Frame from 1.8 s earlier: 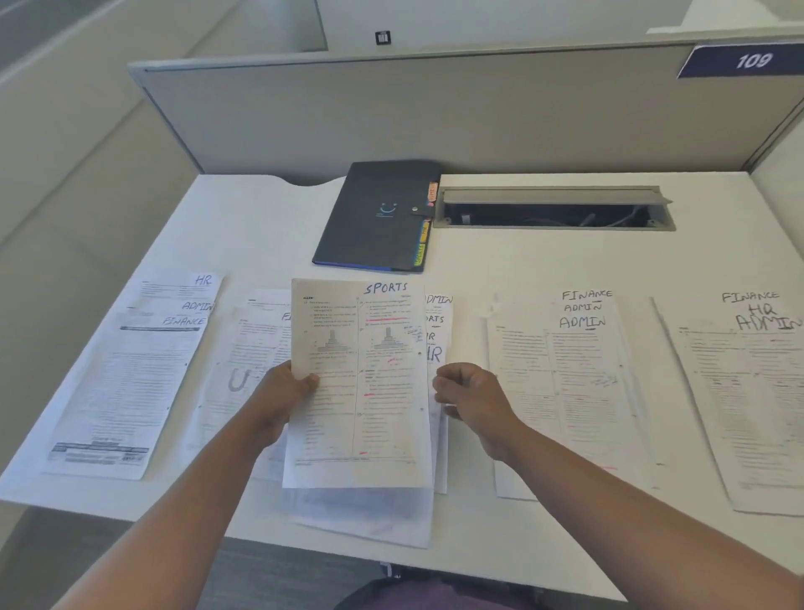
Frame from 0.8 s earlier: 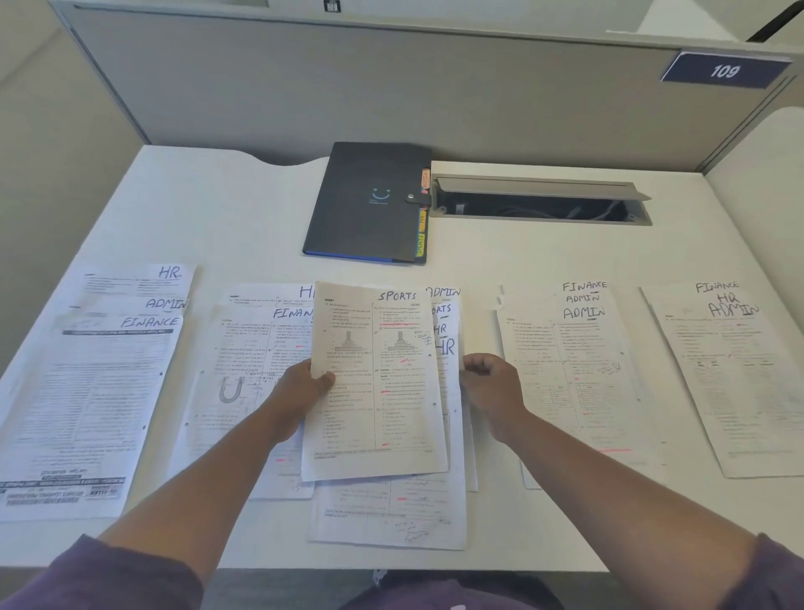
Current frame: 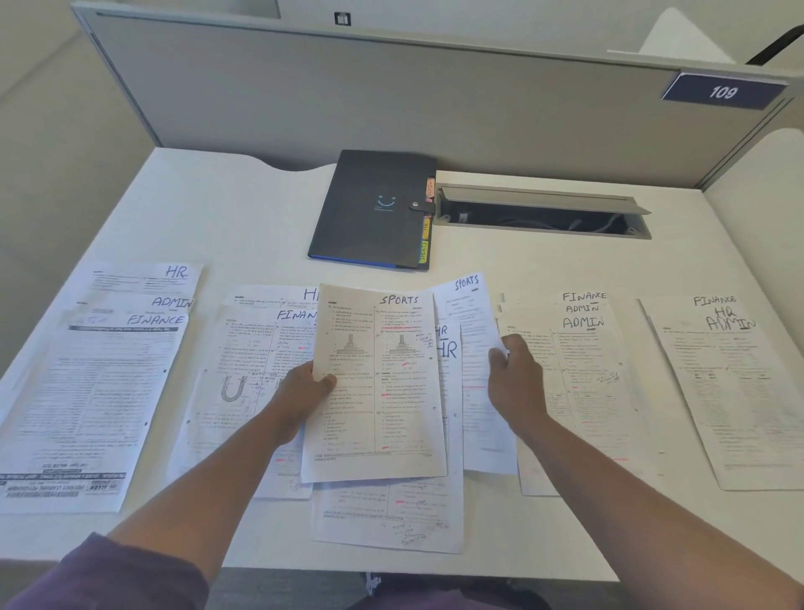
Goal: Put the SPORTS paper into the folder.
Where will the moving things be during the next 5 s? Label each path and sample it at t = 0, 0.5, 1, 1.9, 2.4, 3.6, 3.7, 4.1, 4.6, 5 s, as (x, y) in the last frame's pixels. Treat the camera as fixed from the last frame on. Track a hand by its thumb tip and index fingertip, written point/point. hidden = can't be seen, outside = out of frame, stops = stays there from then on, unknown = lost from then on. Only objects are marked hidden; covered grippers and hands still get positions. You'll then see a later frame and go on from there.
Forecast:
stack of SPORTS papers: (376, 381) (375, 384) (352, 372) (421, 343) (431, 342) (475, 278) (487, 281) (563, 355) (538, 359) (530, 351)
single SPORTS sheet: (477, 371) (516, 315) (467, 336) hidden hidden hidden hidden hidden hidden hidden
left hand: (332, 377)/(340, 372) (333, 376)/(341, 373) (328, 365)/(336, 359) (375, 342)/(379, 328) (370, 352)/(385, 332) (447, 328)/(441, 301) (463, 332)/(456, 305) (469, 327)/(439, 279) (461, 370)/(470, 351) (467, 358)/(459, 358)
right hand: (499, 352)/(496, 360) (562, 277)/(557, 289) (529, 308)/(513, 307) (484, 337)/(482, 322) (473, 363)/(470, 343) (538, 363)/(526, 341) (552, 357)/(545, 335) (643, 349)/(638, 343) (605, 378)/(605, 372) (599, 376)/(599, 365)

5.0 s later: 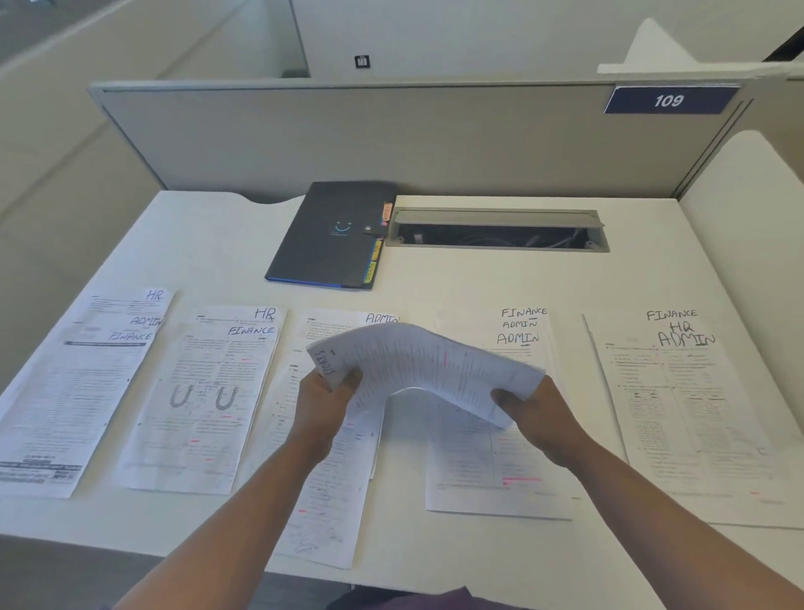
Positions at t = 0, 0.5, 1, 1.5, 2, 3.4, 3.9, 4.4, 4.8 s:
stack of SPORTS papers: (423, 365) (426, 372) (439, 370) (426, 375) (428, 374) (424, 377) (431, 377) (435, 369) (436, 390)
left hand: (361, 371)/(357, 371) (386, 304)/(388, 312) (410, 305)/(364, 261) (367, 327)/(361, 321) (361, 329)/(365, 317) (359, 335)/(367, 323) (373, 345)/(372, 334) (377, 333)/(360, 316) (389, 334)/(398, 333)
right hand: (494, 390)/(489, 379) (471, 333)/(454, 320) (504, 334)/(487, 331) (512, 343)/(492, 338) (518, 333)/(519, 320) (518, 337)/(519, 305) (510, 338)/(515, 341) (519, 325)/(517, 316) (529, 303)/(512, 295)

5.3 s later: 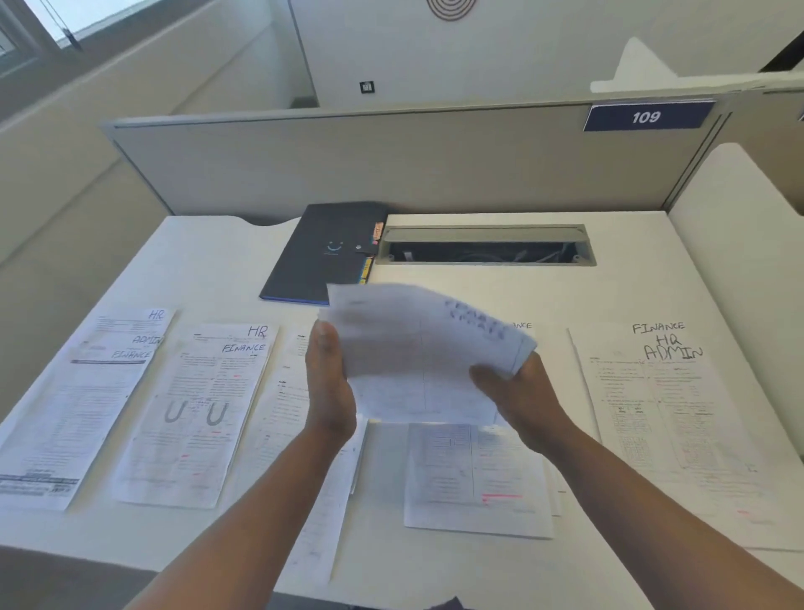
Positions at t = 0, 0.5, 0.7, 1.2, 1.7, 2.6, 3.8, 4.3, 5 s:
stack of SPORTS papers: (421, 356) (424, 366) (405, 341) (412, 318) (420, 361) (424, 378) (338, 270) (407, 245) (423, 238)
black folder with smiley: (327, 250) (327, 250) (327, 250) (327, 250) (327, 250) (327, 250) (327, 250) (327, 250) (308, 207)
left hand: (326, 320)/(360, 312) (382, 361)/(384, 356) (359, 339)/(357, 337) (350, 339)/(338, 320) (339, 361)/(338, 347) (337, 380)/(349, 365) (320, 217)/(326, 211) (333, 253)/(330, 236) (367, 256)/(359, 250)
right hand: (473, 373)/(464, 349) (469, 391)/(477, 401) (469, 382)/(465, 372) (485, 372)/(479, 356) (497, 381)/(492, 382) (485, 404)/(481, 393) (387, 275)/(378, 278) (436, 264)/(431, 262) (445, 259)/(441, 258)

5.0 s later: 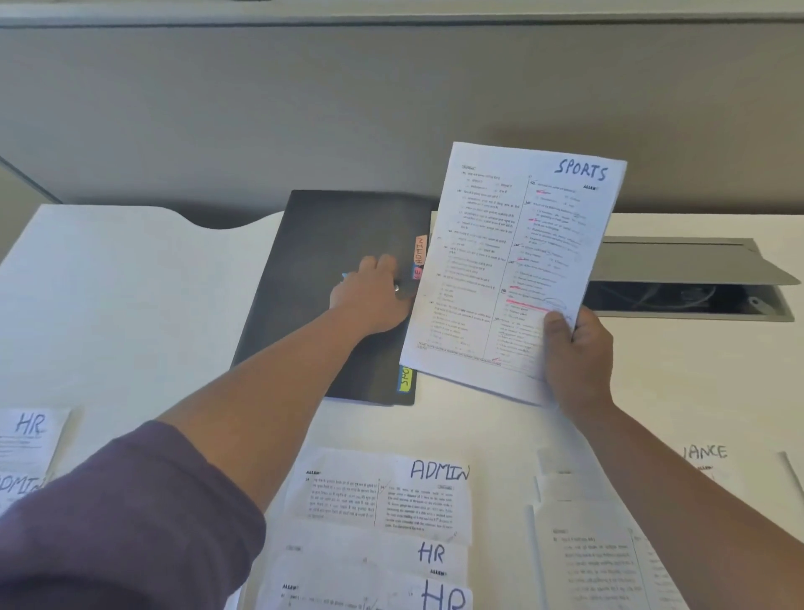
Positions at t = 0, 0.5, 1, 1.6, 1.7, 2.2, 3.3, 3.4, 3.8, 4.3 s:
stack of SPORTS papers: (510, 270) (517, 267) (532, 263) (539, 261) (540, 261) (547, 259) (555, 260) (565, 252) (489, 267) (440, 249)
black folder with smiley: (339, 289) (343, 288) (340, 292) (340, 298) (341, 301) (346, 301) (321, 294) (312, 288) (284, 282) (287, 280)
left hand: (407, 295)/(390, 280) (423, 318)/(404, 299) (399, 414)/(382, 312) (392, 384)/(398, 340) (378, 366)/(388, 354) (403, 388)/(375, 367) (336, 335)/(333, 349) (333, 333)/(327, 348) (324, 331)/(318, 349) (331, 333)/(326, 346)
right hand: (555, 314)/(544, 310) (557, 313)/(550, 308) (562, 310)/(556, 305) (566, 310)/(557, 308) (565, 310)/(556, 307) (569, 309)/(561, 306) (576, 310)/(564, 305) (585, 300)/(574, 294) (557, 279)/(539, 279) (502, 248)/(490, 255)

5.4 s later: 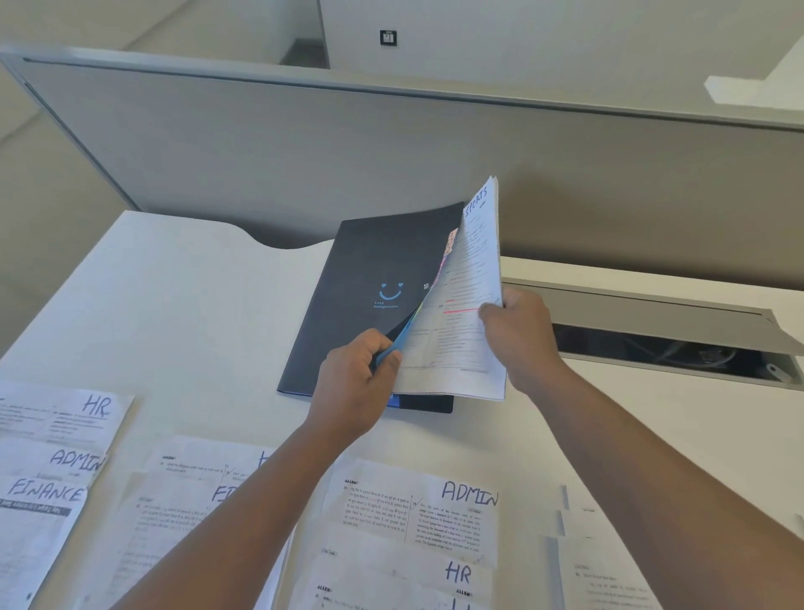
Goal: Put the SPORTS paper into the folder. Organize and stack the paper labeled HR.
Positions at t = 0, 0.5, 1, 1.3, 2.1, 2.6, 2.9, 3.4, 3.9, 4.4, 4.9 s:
stack of SPORTS papers: (459, 314) (426, 349) (416, 362) (419, 355) hidden hidden hidden hidden hidden hidden hidden
HR sheet with tables: (396, 596) (396, 596) (396, 596) (396, 596) (396, 596) (396, 596) (396, 596) (396, 596) (396, 596) (396, 596) outside
left hand: (390, 350)/(388, 363) (395, 353)/(391, 365) (394, 352)/(390, 363) (396, 352)/(392, 363) (426, 427)/(433, 376) (396, 564)/(404, 506) outside outside outside outside outside
right hand: (491, 315)/(487, 320) (434, 315)/(428, 318) (413, 319)/(406, 324) (436, 316)/(444, 294) (462, 406)/(459, 368) (529, 581)/(518, 517) outside outside outside outside outside

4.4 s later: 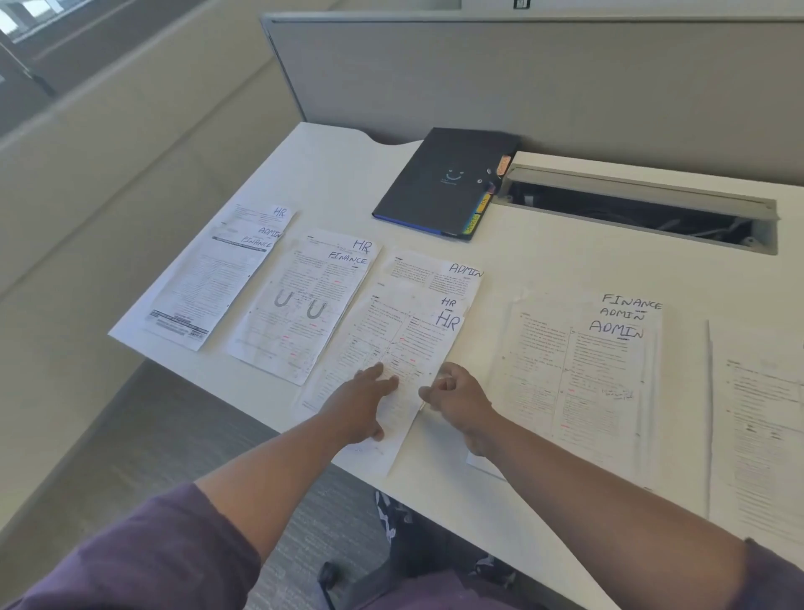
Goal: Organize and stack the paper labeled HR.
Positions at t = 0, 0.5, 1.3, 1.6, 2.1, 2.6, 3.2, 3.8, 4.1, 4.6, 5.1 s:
HR sheet with tables: (381, 371) (376, 369) (400, 363) (421, 360) (370, 322) (333, 313) (337, 327) (337, 327) (338, 330) (335, 322) (334, 319)
HR sheet with circle diagrams: (342, 243) (342, 243) (342, 243) (342, 243) (342, 243) (342, 243) (342, 238) (342, 235) (328, 226) (330, 215) (316, 181)
left hand: (375, 434)/(392, 373) (374, 436)/(392, 374) (385, 411)/(380, 357) (345, 382)/(324, 349) (275, 293)/(292, 311) (260, 288)/(262, 286) (268, 292)/(271, 293) stops
right hand: (419, 388)/(430, 371) (412, 396)/(434, 350) (441, 382)/(444, 393) (480, 360)/(469, 352) (398, 322)/(390, 307) (338, 289)/(337, 280) (357, 257)/(359, 255) (349, 243)/(357, 246) (341, 226)/(341, 231) (325, 146)/(326, 156) (295, 80)/(303, 98)

